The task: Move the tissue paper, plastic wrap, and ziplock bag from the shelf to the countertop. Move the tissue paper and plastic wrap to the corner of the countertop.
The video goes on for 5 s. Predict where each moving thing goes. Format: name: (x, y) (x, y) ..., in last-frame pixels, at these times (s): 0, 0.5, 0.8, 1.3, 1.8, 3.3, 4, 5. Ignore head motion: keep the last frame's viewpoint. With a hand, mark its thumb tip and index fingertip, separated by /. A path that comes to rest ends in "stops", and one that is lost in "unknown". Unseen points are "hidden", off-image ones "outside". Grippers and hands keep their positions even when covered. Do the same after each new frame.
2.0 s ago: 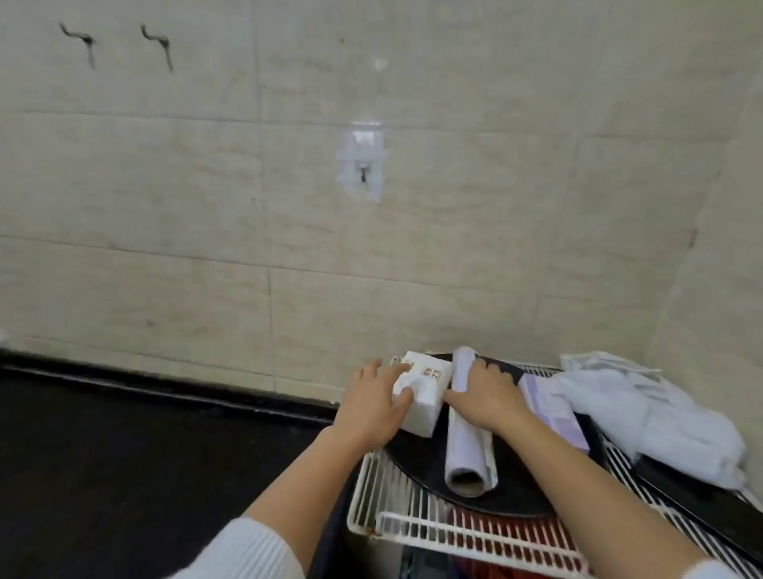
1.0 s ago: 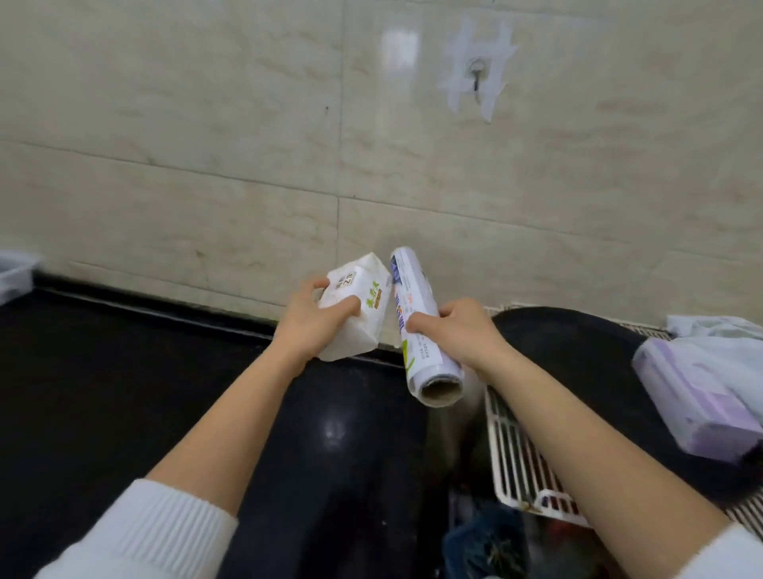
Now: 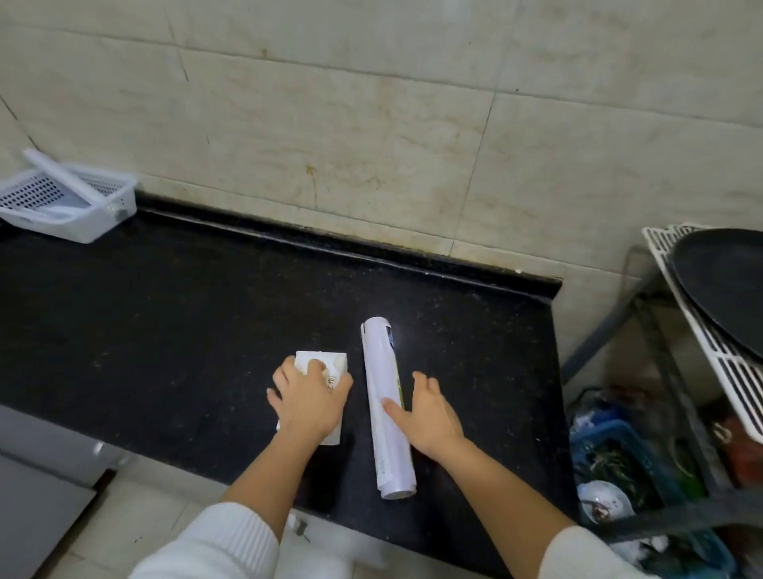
full white tissue pack: (321, 392) (388, 403) (388, 403) (388, 403) (388, 403) (281, 383) outside outside
thick plastic wrap roll: (387, 407) (373, 357) (373, 357) (373, 357) (373, 357) (364, 395) (55, 356) outside
printed paper sleeve of plastic wrap: (387, 407) (373, 357) (373, 357) (373, 357) (373, 357) (364, 395) (55, 356) outside
purple and white ziplock bag box: outside outside outside outside (608, 244) (439, 396) stops
left hand: (343, 373)/(321, 366) (642, 262)/(620, 243) outside/(748, 296) outside/(737, 308) (531, 286)/(517, 272) (307, 395)/(264, 347) outside outside
right hand: (384, 397)/(414, 372) (726, 269)/(757, 232) outside outside (629, 271)/(650, 232) (339, 389)/(371, 358) (15, 351)/(65, 320) outside

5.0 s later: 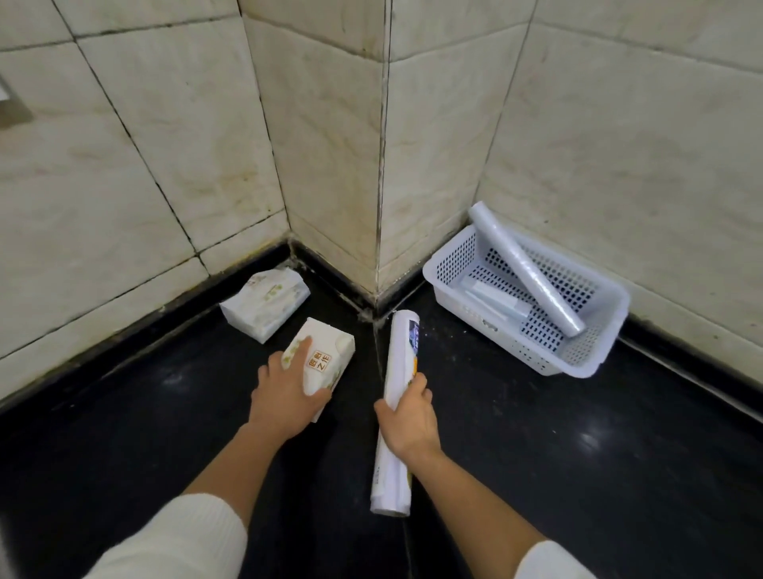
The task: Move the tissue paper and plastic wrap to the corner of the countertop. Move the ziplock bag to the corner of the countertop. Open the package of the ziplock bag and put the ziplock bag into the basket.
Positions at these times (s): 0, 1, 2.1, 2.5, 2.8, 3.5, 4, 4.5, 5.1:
thick plastic wrap roll: (398, 412) (417, 423) stops
printed paper sleeve of plastic wrap: (398, 412) (416, 424) stops
purple and white ziplock bag box: outside outside outside outside outside (506, 471) (526, 380) (517, 363) (514, 366)
left hand: (330, 387)/(303, 334) outside outside outside outside (492, 509)/(501, 416) (520, 428)/(513, 344) (508, 409)/(523, 349) (512, 410)/(518, 346)
right hand: (380, 400)/(413, 376) outside outside outside outside (515, 525)/(527, 431) (591, 418)/(586, 359) (611, 359)/(607, 338) (599, 382)/(595, 375)

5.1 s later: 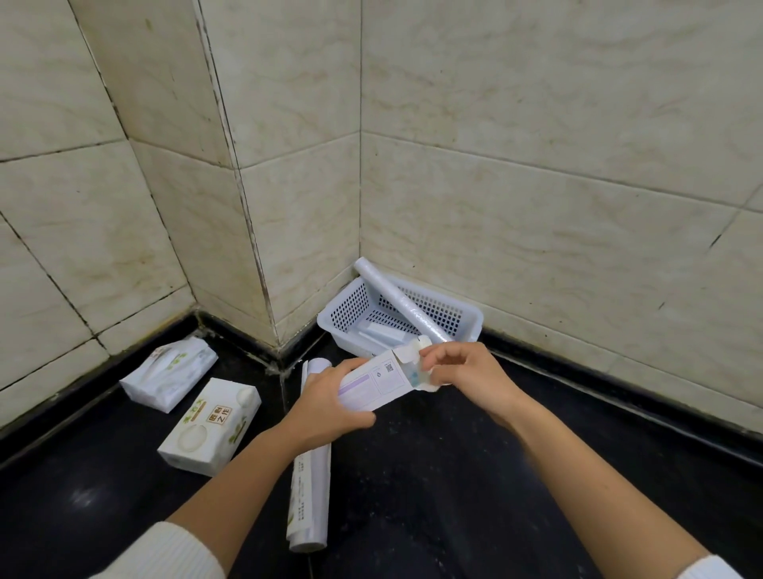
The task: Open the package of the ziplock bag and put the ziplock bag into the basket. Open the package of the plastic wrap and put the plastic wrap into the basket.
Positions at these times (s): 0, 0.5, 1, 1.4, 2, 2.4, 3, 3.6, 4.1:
purple and white ziplock bag box: (379, 381) (384, 388) (385, 387) (371, 377) (381, 371) (456, 461) (468, 470) stops
rolled bundle of clear ziplock bags: hidden hidden (420, 378) (438, 395) (488, 347) (498, 349) (455, 320) (404, 352) (403, 344)
left hand: (373, 414)/(375, 363) (375, 422)/(385, 365) (372, 422)/(386, 364) (354, 404)/(362, 342) (366, 406)/(371, 347) (430, 481)/(444, 425) (412, 391)/(413, 355) (379, 362)/(372, 331) (357, 358)/(347, 328)
right hand: (428, 377)/(420, 371) (417, 393)/(407, 357) (418, 388)/(409, 387) (464, 375)/(435, 382) (478, 370)/(467, 367) (487, 368)/(485, 369) (457, 331)/(466, 337) (406, 360)/(414, 349) (410, 343)/(408, 331)

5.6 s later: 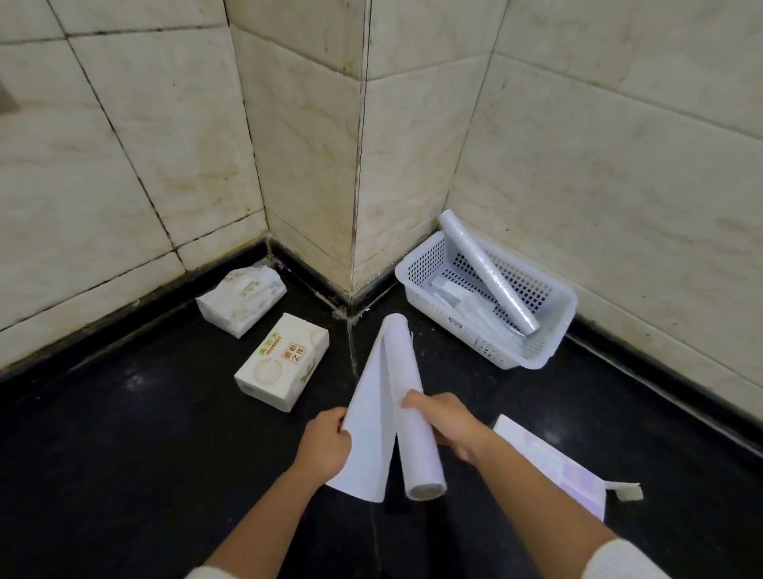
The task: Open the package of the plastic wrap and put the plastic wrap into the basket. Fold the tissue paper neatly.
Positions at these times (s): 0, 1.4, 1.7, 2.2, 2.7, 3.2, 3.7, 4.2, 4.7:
full white tissue pack: (283, 362) (283, 362) (283, 362) (283, 362) (282, 360) (276, 331) (266, 290) stops
crumpled open tissue pack: (242, 298) (242, 298) (242, 298) (242, 298) (246, 298) (247, 281) (245, 261) (257, 259) (240, 259)
thick plastic wrap roll: (410, 406) (463, 272) (462, 264) (484, 283) stops
printed paper sleeve of plastic wrap: (367, 427) (387, 373) stops
left hand: (340, 431)/(359, 419) (459, 308)/(424, 278) (438, 294)/(416, 269) (291, 341)/(278, 322) (246, 324)/(217, 290) (228, 286)/(222, 288) (226, 261)/(220, 262) (242, 265)/(235, 256) (372, 299)/(372, 279)
right hand: (400, 400)/(406, 408) (489, 298)/(491, 291) (475, 282)/(484, 265) (332, 349)/(337, 321) (277, 401)/(287, 340) (266, 365)/(286, 312) (244, 305)/(262, 262) (264, 293)/(281, 262) (417, 294)/(421, 277)

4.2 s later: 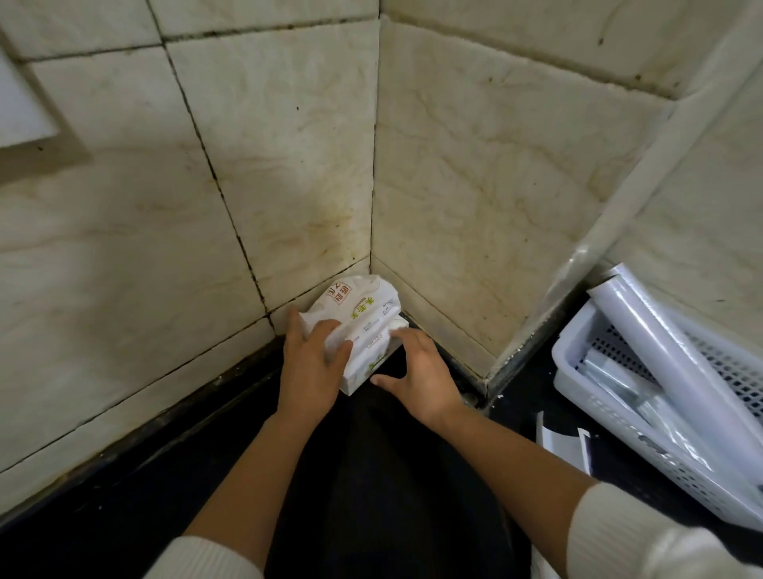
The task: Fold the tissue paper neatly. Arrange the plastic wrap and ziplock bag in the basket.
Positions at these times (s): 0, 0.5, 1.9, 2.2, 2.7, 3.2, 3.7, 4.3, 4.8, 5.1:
crumpled open tissue pack: (352, 313) (333, 311) stops
thick plastic wrap roll: (674, 364) (674, 364) outside outside outside stops
rolled bundle of clear ziplock bags: (691, 439) (691, 439) (691, 439) (691, 439) (691, 439) (649, 420) (747, 403) (759, 358) (623, 400) (611, 401)
flat stack of clear ziplock bags: (618, 378) (618, 378) (618, 378) (618, 378) (618, 378) (628, 425) (654, 419) (706, 467) stops
thin plastic wrap roll: (691, 341) (691, 341) (682, 366) stops
left hand: (348, 338)/(337, 321) (543, 415)/(539, 380) (640, 371)/(649, 335) (637, 371)/(646, 342) (643, 354)/(652, 337) (592, 409)/(636, 358) (599, 403)/(620, 395) (627, 377)/(642, 354) (602, 368)/(601, 344) (591, 371)/(585, 351)
right hand: (373, 374)/(392, 329) (615, 412)/(618, 384) (726, 340)/(731, 319) (683, 348)/(688, 339) (719, 377)/(714, 364) (676, 454)/(675, 441) (733, 414)/(750, 424) (747, 377)/outside (604, 407)/(599, 379) (617, 405)/(613, 414)

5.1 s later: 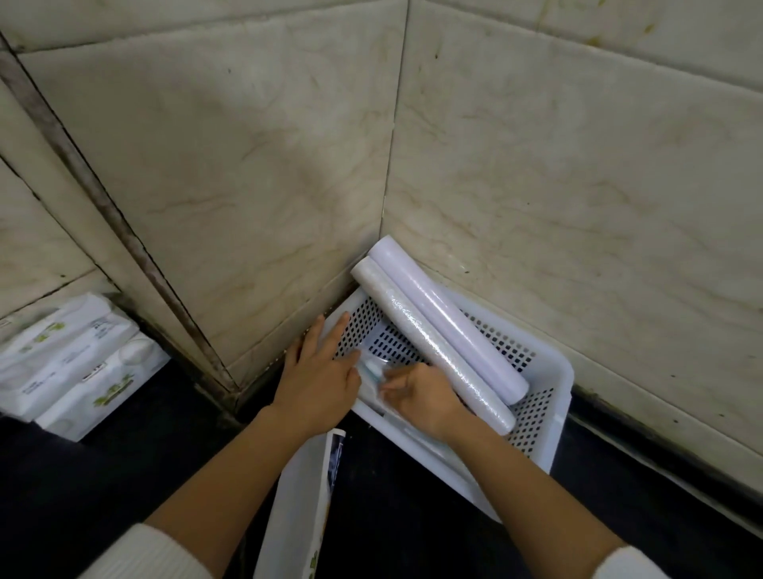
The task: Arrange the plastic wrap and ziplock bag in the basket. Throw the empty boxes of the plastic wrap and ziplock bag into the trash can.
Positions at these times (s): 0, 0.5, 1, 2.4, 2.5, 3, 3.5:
left hand: (354, 363)/(360, 340) (353, 445)/(347, 399) outside unknown
right hand: (388, 392)/(390, 401) (437, 437)/(432, 429) outside unknown

